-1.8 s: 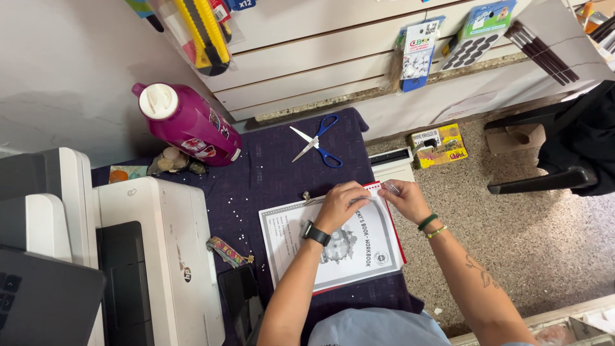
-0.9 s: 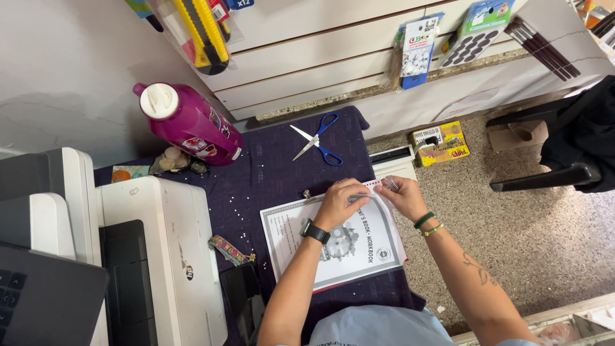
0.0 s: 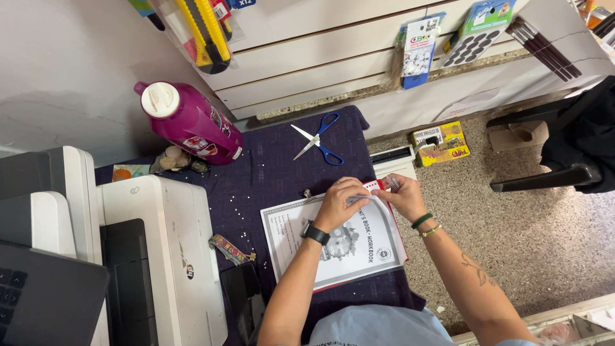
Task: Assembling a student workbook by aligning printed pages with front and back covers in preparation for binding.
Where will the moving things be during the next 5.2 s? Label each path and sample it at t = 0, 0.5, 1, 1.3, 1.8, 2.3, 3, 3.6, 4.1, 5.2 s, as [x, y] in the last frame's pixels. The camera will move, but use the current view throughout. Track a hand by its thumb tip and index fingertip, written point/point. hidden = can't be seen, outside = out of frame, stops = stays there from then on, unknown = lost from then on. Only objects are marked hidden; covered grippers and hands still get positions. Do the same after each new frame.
clear plastic cover sheet: [333, 237] [334, 238] [336, 238] [335, 237] [335, 236] [335, 237] [336, 239] [335, 238] [334, 235] [356, 183]
clear spiral binding coil: [392, 183] [395, 184] [396, 186] [395, 186] [393, 183] [393, 182] [393, 182] [396, 184] [401, 216] [415, 139]
small metal binder clip: [308, 194] [308, 194] [308, 194] [306, 197] [299, 190] [290, 183] stops
left hand: [370, 198]/[370, 196] [369, 198]/[370, 196] [364, 197]/[368, 183] [308, 187]/[308, 180] [299, 183]/[303, 181] [351, 199]/[350, 180] [362, 202]/[367, 186] [358, 189]/[363, 185] [358, 184]/[360, 181] [307, 170]/[310, 150]
right hand: [373, 195]/[380, 186] [375, 190]/[379, 185] [378, 189]/[380, 183] [379, 187]/[380, 183] [379, 189]/[379, 185] [377, 188]/[377, 184] [377, 192]/[381, 179] [387, 186]/[383, 178] [395, 213]/[390, 210] [397, 142]/[409, 145]

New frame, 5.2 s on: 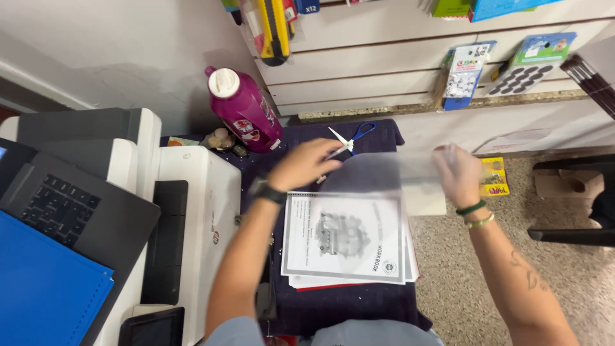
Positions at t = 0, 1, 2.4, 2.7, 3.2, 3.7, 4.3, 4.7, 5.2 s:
stack of printed workbook pages: [346, 238] [346, 238] [346, 238] [346, 242] [347, 244] [348, 243] [350, 247] [348, 244] [346, 191]
clear plastic cover sheet: [382, 190] [341, 153] [332, 149] stops
clear spiral binding coil: [450, 159] hidden [282, 171] [282, 177] stops
left hand: [339, 163]/[345, 145] [326, 221]/[321, 200] [328, 219]/[321, 211] [324, 219]/[323, 215] [325, 219]/[321, 209] [326, 218]/[319, 216] [326, 220]/[318, 216] [309, 214]/[276, 196] [292, 198]/[285, 188]
right hand: [430, 156]/[441, 160] [396, 156]/[405, 151] [256, 204]/[240, 198] [362, 181]/[359, 161] [380, 235]/[397, 196] [382, 235]/[398, 190] [390, 232]/[404, 199] [394, 220]/[392, 210] [403, 193]/[406, 179]

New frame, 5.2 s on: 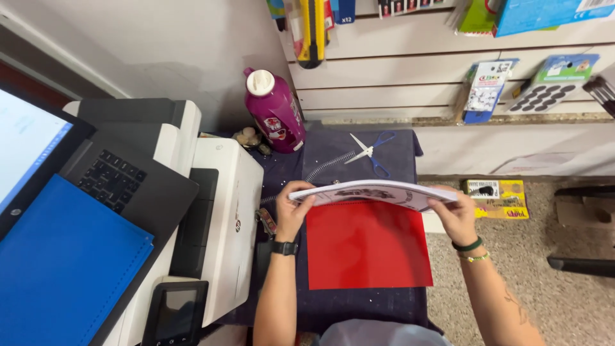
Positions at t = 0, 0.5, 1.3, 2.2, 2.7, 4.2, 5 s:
stack of printed workbook pages: [371, 193] [376, 191] [375, 193] [357, 184] [375, 156] [398, 165] [407, 163]
left hand: [318, 196]/[312, 187] [313, 192]/[315, 180] [309, 188]/[312, 179] [352, 180]/[365, 165] [336, 153]/[331, 144] [359, 165]/[344, 141] [353, 161]/[352, 155]
right hand: [426, 200]/[429, 188] [416, 201]/[418, 185] [419, 199]/[424, 178] [408, 170]/[403, 168] [402, 168]/[406, 154] [412, 175]/[436, 147] [440, 174]/[439, 176]

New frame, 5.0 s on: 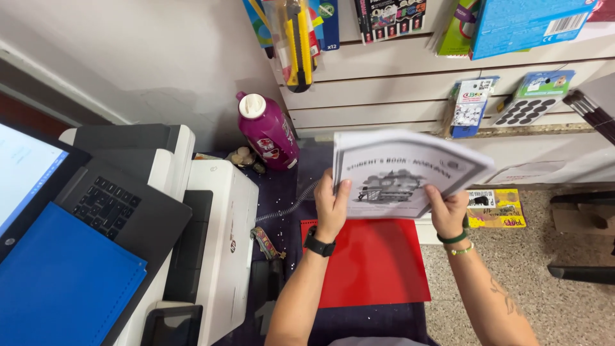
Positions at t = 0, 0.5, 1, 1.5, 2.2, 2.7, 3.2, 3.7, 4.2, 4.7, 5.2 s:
stack of printed workbook pages: [399, 178] [380, 204] [375, 205] [388, 205] [376, 204] [356, 202] [367, 207] [370, 190] [395, 173] [390, 184] [375, 209]
left hand: [345, 178]/[344, 173] [331, 206]/[329, 194] [326, 199]/[326, 193] [392, 198]/[406, 186] [333, 204]/[326, 164] [301, 207]/[302, 205] [316, 220]/[315, 214] [312, 203]/[306, 195] [315, 196]/[304, 172] [331, 214]/[312, 188] [327, 208]/[323, 206]
right hand: [432, 187]/[432, 190] [403, 210]/[406, 210] [401, 211]/[401, 211] [404, 211]/[403, 210] [404, 187]/[406, 183] [421, 199]/[418, 175] [396, 216]/[397, 205] [405, 211]/[405, 206] [412, 224]/[413, 210] [403, 240]/[405, 217] [407, 219]/[408, 193]

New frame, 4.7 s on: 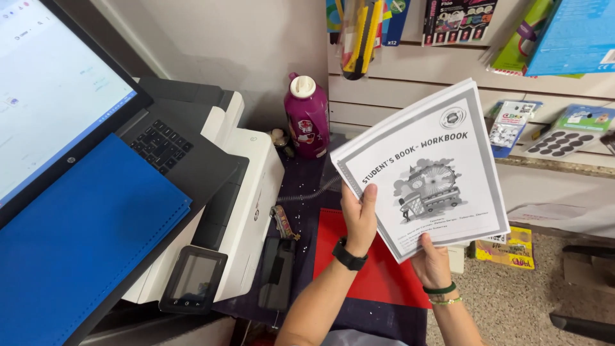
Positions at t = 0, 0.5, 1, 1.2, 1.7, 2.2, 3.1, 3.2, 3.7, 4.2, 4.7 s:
stack of printed workbook pages: [425, 175] [404, 198] [393, 194] [393, 191] [390, 191] [390, 188] [395, 186] [397, 184] [405, 184] [430, 172] [418, 184]
left hand: [371, 185]/[355, 161] [364, 182]/[360, 182] [349, 190]/[349, 184] [352, 190]/[349, 185] [353, 188]/[354, 185] [354, 190]/[351, 187] [356, 186]/[353, 182] [360, 184]/[355, 179] [371, 177]/[365, 166] [341, 182]/[334, 168] [346, 170]/[345, 150]
right hand: [423, 234]/[428, 215] [429, 217]/[434, 192] [414, 206]/[416, 193] [411, 201]/[424, 174] [380, 213]/[413, 164] [354, 210]/[356, 164] [349, 162]/[350, 158] [352, 157]/[352, 152] [374, 147]/[371, 141] [528, 122]/[530, 121] [507, 155]/[513, 149]

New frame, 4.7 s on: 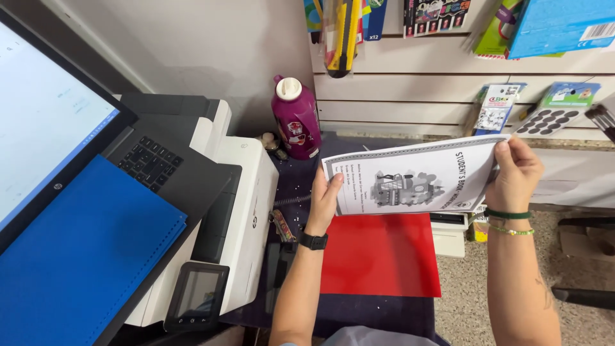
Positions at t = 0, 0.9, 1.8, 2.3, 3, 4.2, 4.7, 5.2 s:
stack of printed workbook pages: [413, 180] [387, 256] [379, 248] stops
clear plastic cover sheet: [356, 143] [356, 143] [356, 143] [356, 143] [356, 143] [356, 143] [356, 143] [377, 148]
left hand: [340, 173]/[337, 152] [337, 227]/[329, 217] [328, 223]/[322, 214] [329, 221]/[322, 213] [328, 222]/[322, 215] [329, 221]/[328, 205] [329, 221]/[327, 205] [331, 196]/[324, 179]
right hand: [499, 143]/[505, 136] [436, 222]/[439, 219] [429, 217]/[433, 214] [429, 214]/[431, 212] [429, 216]/[431, 213] [428, 216]/[430, 209] [428, 216]/[430, 209] [417, 182]/[428, 177]

